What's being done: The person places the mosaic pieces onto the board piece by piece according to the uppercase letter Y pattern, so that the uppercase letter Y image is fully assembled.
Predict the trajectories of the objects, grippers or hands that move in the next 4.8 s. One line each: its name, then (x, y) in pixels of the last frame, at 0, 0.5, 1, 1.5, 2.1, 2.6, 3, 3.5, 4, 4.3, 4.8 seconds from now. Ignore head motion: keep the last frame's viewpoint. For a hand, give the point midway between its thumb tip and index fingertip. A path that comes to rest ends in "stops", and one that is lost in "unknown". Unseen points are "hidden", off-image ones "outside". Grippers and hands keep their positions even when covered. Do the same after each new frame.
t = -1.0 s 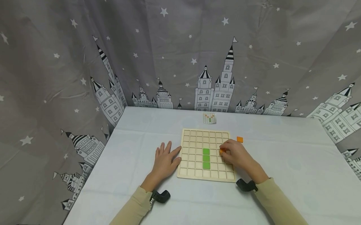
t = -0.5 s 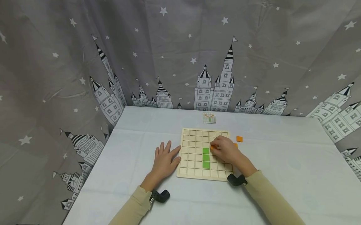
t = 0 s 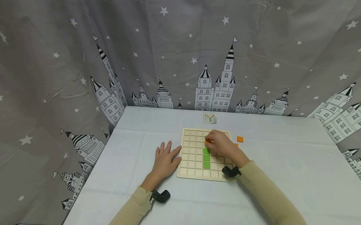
orange square mosaic tile: (208, 141) (202, 142) (199, 145) stops
right hand: (198, 141) (193, 142) (191, 145) (190, 144) (190, 144) (190, 143) (190, 144) (190, 144) (196, 142) (206, 142) (228, 149)

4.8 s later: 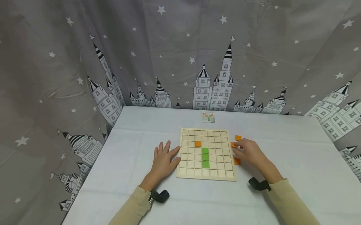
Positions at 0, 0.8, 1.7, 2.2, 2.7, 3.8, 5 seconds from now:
orange square mosaic tile: (237, 161) (237, 161) (236, 162) (237, 162) (237, 162) (224, 146) (199, 136)
right hand: (227, 148) (230, 159) (227, 161) (227, 162) (227, 162) (215, 147) (189, 137)

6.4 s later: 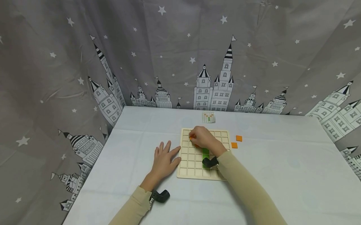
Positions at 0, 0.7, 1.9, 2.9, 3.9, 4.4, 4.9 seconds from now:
right hand: (183, 138) (183, 138) (183, 139) (202, 133) (227, 140) (226, 142) (225, 144)

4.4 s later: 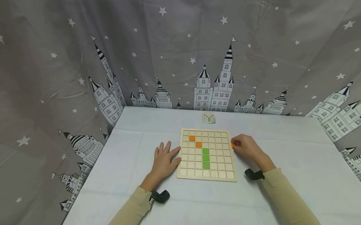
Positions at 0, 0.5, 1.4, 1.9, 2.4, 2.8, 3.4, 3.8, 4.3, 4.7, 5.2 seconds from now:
orange square mosaic tile: (234, 145) (233, 146) (234, 146) (234, 146) (234, 146) (233, 145) (227, 140) (222, 141) (217, 142) (214, 143) (213, 144)
right hand: (226, 143) (225, 144) (225, 145) (225, 146) (225, 146) (225, 144) (218, 141) (213, 141) (208, 143) (205, 144) (204, 145)

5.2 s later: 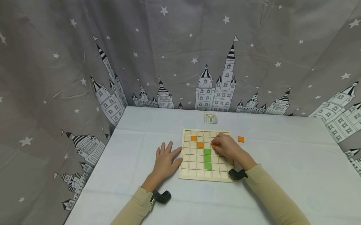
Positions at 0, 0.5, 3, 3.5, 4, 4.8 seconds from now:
right hand: (205, 145) (205, 145) (204, 146) (209, 141) (219, 137) (231, 137)

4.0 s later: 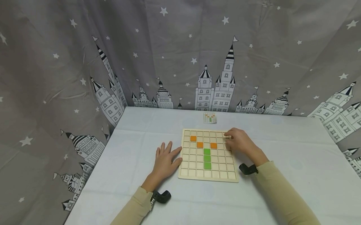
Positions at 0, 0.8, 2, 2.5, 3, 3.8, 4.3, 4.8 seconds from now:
right hand: (219, 137) (231, 137) (231, 139) (231, 140) (231, 140) (230, 140) (229, 139) (225, 138)

